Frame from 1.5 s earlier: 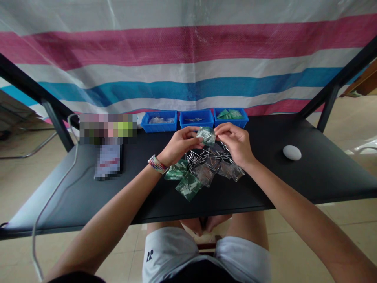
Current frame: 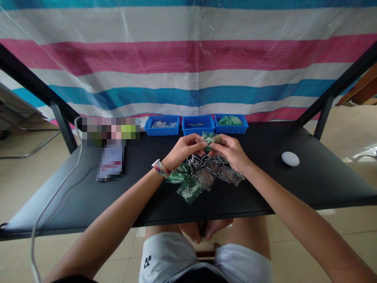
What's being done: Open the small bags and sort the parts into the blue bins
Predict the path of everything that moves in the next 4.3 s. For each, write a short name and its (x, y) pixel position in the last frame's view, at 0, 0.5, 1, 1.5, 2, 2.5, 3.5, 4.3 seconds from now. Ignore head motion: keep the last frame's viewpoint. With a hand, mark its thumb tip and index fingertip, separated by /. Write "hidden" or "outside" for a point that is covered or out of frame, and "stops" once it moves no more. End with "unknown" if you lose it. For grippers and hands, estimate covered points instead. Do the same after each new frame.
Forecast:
green plastic bag: (210, 141) (208, 143) (207, 143) (209, 143) (224, 120) (230, 120) stops
small clear plastic bag: (204, 178) (204, 178) (204, 178) (204, 178) (204, 178) (204, 178) (204, 173) (205, 140)
left hand: (209, 145)/(204, 145) (212, 149)/(206, 148) (210, 146)/(205, 147) (208, 143)/(203, 145) (197, 139)/(199, 140) (197, 140)/(199, 141) (201, 138)/(203, 147) (199, 132)/(199, 143)
right hand: (209, 145)/(211, 144) (207, 148)/(209, 145) (207, 148)/(209, 146) (211, 140)/(210, 139) (231, 118)/(228, 113) (226, 125)/(222, 122) (204, 164)/(208, 162) (209, 140)/(208, 139)

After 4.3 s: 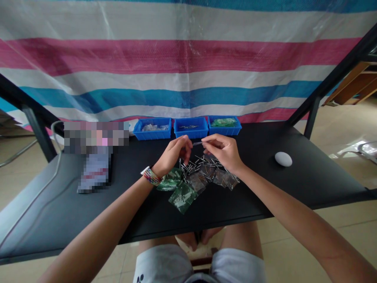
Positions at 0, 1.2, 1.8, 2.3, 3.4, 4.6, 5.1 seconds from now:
small clear plastic bag: (197, 144) (196, 153) (199, 145) (197, 144) (156, 124) stops
small clear plastic bag: hidden (208, 171) (208, 171) (208, 171) (209, 172) (204, 151) (200, 146)
left hand: (191, 136)/(192, 147) (180, 132)/(185, 139) (198, 149)/(192, 151) (195, 141)/(194, 150) (154, 123)/(148, 119) (204, 154)/(200, 156) (202, 149)/(193, 156)
right hand: (202, 144)/(201, 143) (198, 152)/(205, 152) (202, 146)/(205, 147) (203, 145)/(202, 143) (210, 180)/(211, 172) (205, 140)/(210, 145) (203, 145)/(206, 146)

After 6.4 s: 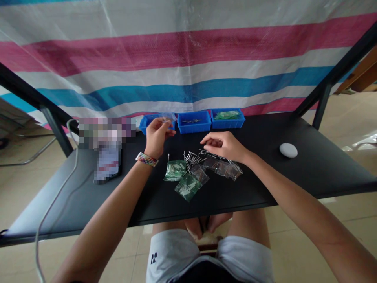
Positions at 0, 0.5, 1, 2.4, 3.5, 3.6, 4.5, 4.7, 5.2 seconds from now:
small clear plastic bag: (210, 162) (210, 162) (211, 163) (202, 135) (188, 126) (180, 122) (161, 120) stops
small clear plastic bag: (233, 171) (233, 171) (233, 171) (233, 171) (233, 171) (233, 171) (234, 171) (226, 157) (203, 140)
left hand: (173, 122)/(169, 123) (162, 119)/(154, 114) (174, 125)/(168, 119) (202, 137)/(197, 139) (190, 130)/(186, 127) (182, 125)/(177, 123) (167, 123)/(164, 123) (174, 125)/(173, 125) (205, 144)/(202, 141)
right hand: (204, 149)/(202, 146) (210, 173)/(213, 163) (212, 165)/(214, 167) (206, 135)/(207, 135) (211, 138)/(206, 141) (211, 146)/(207, 148) (233, 168)/(233, 168) (224, 159)/(228, 157) (204, 139)/(209, 137)

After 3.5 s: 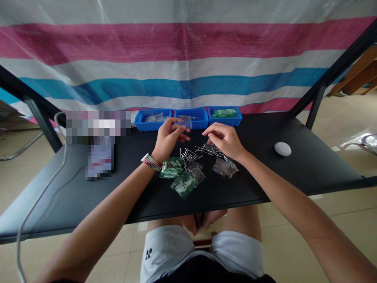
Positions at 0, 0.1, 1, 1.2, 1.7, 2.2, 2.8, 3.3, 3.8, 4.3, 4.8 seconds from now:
small clear plastic bag: (185, 123) (176, 118) (157, 116) (154, 114) (154, 114) (154, 114) (154, 114) hidden hidden hidden hidden
small clear plastic bag: (230, 169) (230, 169) (230, 169) (223, 154) (200, 137) (199, 132) (187, 120) (154, 114) stops
small clear plastic bag: (220, 167) (220, 167) (220, 167) (220, 167) (220, 167) (220, 167) (220, 167) (220, 167) (220, 167) (220, 165) (209, 153)
left hand: (187, 127)/(183, 123) (179, 122)/(173, 119) (163, 119)/(160, 119) (171, 122)/(169, 121) (202, 141)/(198, 138) (195, 128)/(194, 136) (184, 121)/(181, 124) (154, 113)/(154, 116) (155, 117)/(154, 116) (156, 118)/(158, 110) (180, 123)/(183, 126)
right hand: (208, 135)/(203, 138) (207, 143)/(203, 145) (229, 165)/(229, 166) (221, 157)/(224, 154) (201, 136)/(206, 134) (204, 132)/(205, 133) (207, 133)/(203, 127) (208, 133)/(206, 134) (217, 157)/(218, 156) (221, 166)/(223, 162) (210, 156)/(216, 153)

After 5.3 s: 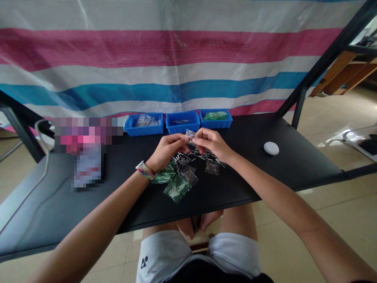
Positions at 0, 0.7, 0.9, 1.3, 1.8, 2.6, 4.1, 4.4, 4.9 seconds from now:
small clear plastic bag: (191, 138) (188, 137) (188, 138) (188, 138) (187, 137) (147, 122) stops
small clear plastic bag: (212, 167) (212, 167) (212, 167) (212, 167) (212, 167) (212, 167) (192, 142) (189, 140) (189, 139)
left hand: (191, 139)/(191, 141) (189, 138)/(188, 143) (191, 139)/(188, 142) (185, 132)/(188, 148) (186, 136)/(183, 137) (152, 122)/(144, 115) (194, 147)/(191, 146) (193, 145)/(188, 147) (190, 138)/(184, 151)
right hand: (190, 140)/(197, 141) (192, 139)/(194, 140) (192, 139)/(193, 137) (195, 135)/(194, 136) (196, 140)/(190, 139) (196, 156)/(193, 153) (194, 142)/(194, 136) (191, 143)/(195, 139) (193, 138)/(193, 138)

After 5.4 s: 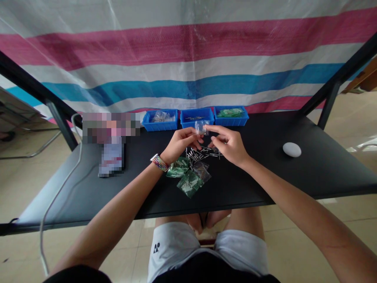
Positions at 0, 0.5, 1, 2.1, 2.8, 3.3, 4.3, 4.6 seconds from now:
green plastic bag: (190, 183) (190, 183) (190, 183) (195, 145) (202, 134) (206, 131) (229, 111) (229, 111)
small clear plastic bag: (201, 128) (180, 116) (162, 115) stops
left hand: (202, 135)/(201, 138) (183, 120)/(182, 127) (165, 114)/(166, 120) (171, 115)/(175, 126) (200, 134)/(196, 137) (201, 137)/(198, 129) (189, 130)/(190, 132) (188, 129)/(189, 131)
right hand: (211, 139)/(203, 128) (209, 143)/(200, 134) (206, 147)/(198, 146) (200, 145)/(198, 149) (208, 134)/(205, 134) (212, 129)/(209, 127) (183, 175)/(176, 165) (187, 162)/(182, 162)

